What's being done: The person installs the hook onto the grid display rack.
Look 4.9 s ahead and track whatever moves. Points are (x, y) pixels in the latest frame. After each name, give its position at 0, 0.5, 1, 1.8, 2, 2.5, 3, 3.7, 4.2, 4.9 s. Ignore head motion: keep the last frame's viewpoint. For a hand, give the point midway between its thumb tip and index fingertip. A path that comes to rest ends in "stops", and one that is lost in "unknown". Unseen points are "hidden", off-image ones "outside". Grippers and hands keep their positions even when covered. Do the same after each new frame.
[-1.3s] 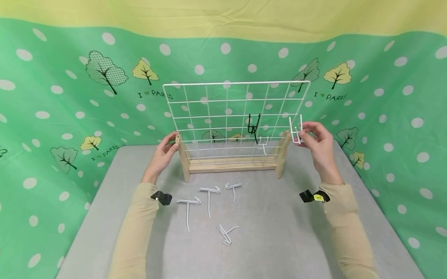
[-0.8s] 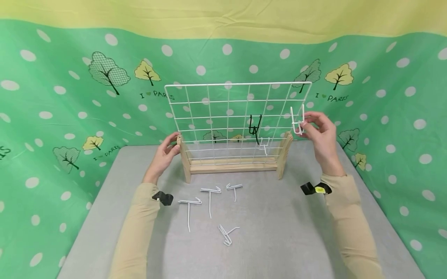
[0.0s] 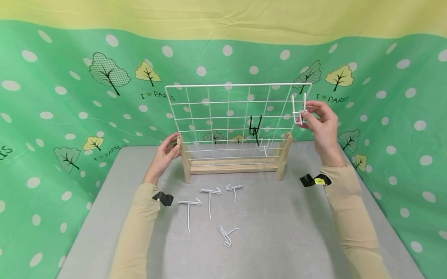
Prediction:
right hand: (303, 107) (300, 108) (296, 112) (296, 116) (297, 121) (295, 131) (288, 142) (278, 156) (273, 162) (264, 170)

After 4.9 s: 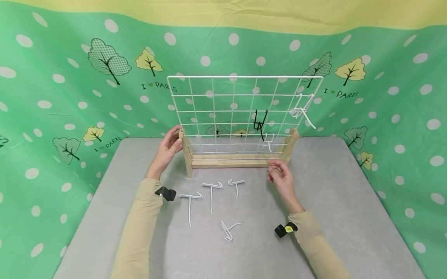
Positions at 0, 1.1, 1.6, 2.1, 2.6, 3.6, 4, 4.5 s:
right hand: (267, 167) (253, 175) (245, 180) (238, 183) stops

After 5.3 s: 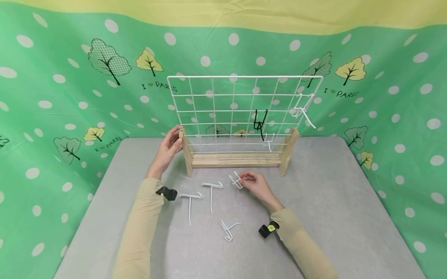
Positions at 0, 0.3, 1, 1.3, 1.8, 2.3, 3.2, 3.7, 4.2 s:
short white wire hook: (236, 181) (236, 179) (236, 172) (235, 168) (235, 163) stops
right hand: (238, 181) (238, 179) (237, 172) (237, 169) (236, 163) (237, 159) (237, 160) (238, 162) (239, 167)

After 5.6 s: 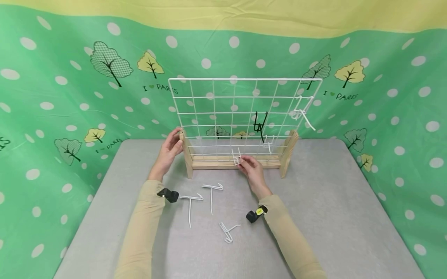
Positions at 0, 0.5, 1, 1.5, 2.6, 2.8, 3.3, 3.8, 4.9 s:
short white wire hook: (236, 157) (235, 154) (237, 146) (239, 142) stops
right hand: (238, 159) (237, 156) (238, 150) (239, 145) (239, 148) (239, 148) (242, 156) (242, 168) (229, 197)

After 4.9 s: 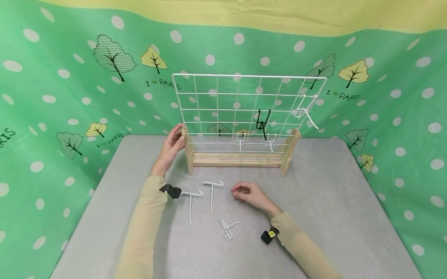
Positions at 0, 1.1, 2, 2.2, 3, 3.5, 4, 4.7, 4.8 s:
white wire hook: (228, 229) (228, 229) (221, 219) (220, 218) (218, 219) (217, 212) (215, 196) (218, 183) (219, 181)
right hand: (230, 194) (219, 220) (221, 215) (221, 214) (214, 219) (216, 210) (217, 194) (219, 184) (221, 181)

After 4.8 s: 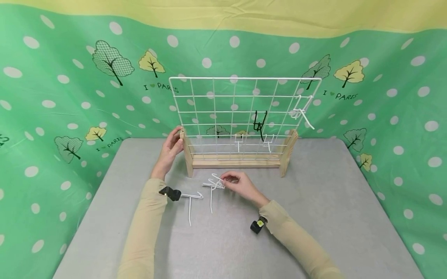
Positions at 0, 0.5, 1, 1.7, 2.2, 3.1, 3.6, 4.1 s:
white wire hook: (217, 182) (218, 175) (219, 169) (221, 162) (222, 157) (224, 150) (225, 143) (225, 136)
right hand: (219, 183) (220, 176) (221, 170) (223, 162) (223, 158) (226, 150) (226, 143) (227, 136)

